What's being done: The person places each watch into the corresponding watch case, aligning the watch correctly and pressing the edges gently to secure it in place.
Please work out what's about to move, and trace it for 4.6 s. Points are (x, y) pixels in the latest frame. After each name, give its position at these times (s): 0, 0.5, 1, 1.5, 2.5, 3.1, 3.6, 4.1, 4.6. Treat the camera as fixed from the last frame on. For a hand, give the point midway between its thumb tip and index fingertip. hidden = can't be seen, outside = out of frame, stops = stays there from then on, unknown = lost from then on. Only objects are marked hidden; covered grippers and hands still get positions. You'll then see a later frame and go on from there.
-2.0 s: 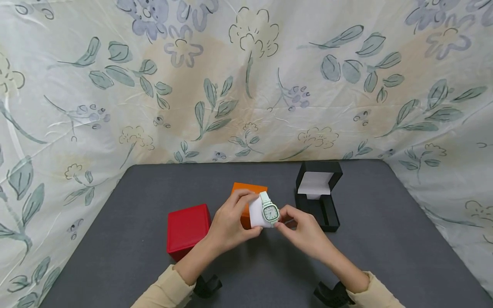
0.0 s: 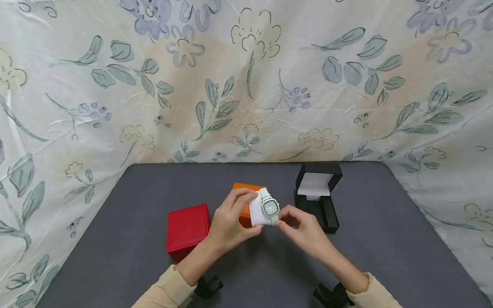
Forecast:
pale green watch on white cushion: (266, 207) (266, 206) (268, 206) (268, 207) (272, 217) (274, 218) (271, 219) stops
left hand: (261, 210) (260, 209) (264, 209) (265, 209) (268, 219) (267, 221) (263, 221) (263, 223) (264, 225)

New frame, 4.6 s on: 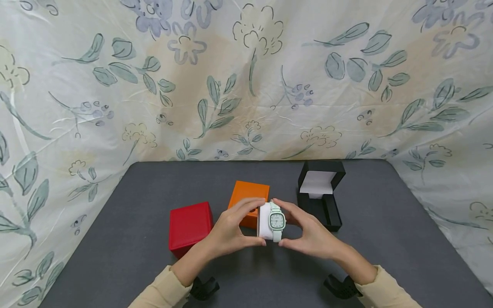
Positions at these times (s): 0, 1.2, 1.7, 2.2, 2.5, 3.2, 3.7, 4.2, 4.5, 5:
pale green watch on white cushion: (273, 221) (273, 221) (274, 222) (275, 223) (275, 222) (281, 223) (293, 224) (309, 217) (316, 211) (322, 206)
left hand: (266, 224) (270, 223) (270, 223) (271, 224) (272, 224) (278, 226) (290, 225) (306, 217) (313, 212) (319, 207)
right hand: (279, 222) (274, 221) (274, 222) (275, 224) (277, 223) (287, 225) (299, 226) (314, 218) (321, 212) (327, 206)

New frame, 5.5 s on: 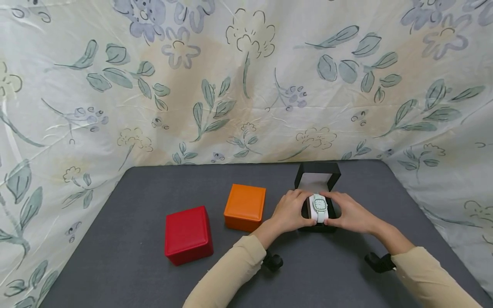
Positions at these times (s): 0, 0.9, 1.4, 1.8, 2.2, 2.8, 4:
left hand: (316, 208) (316, 210) (316, 209) (316, 210) (316, 208) (314, 184) (308, 167)
right hand: (323, 208) (323, 211) (321, 210) (323, 210) (328, 202) (343, 179) (335, 166)

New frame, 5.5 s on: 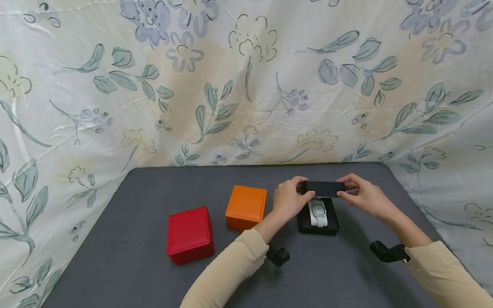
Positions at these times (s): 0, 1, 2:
left hand: (313, 186) (314, 206) (312, 217)
right hand: (339, 189) (339, 210) (339, 222)

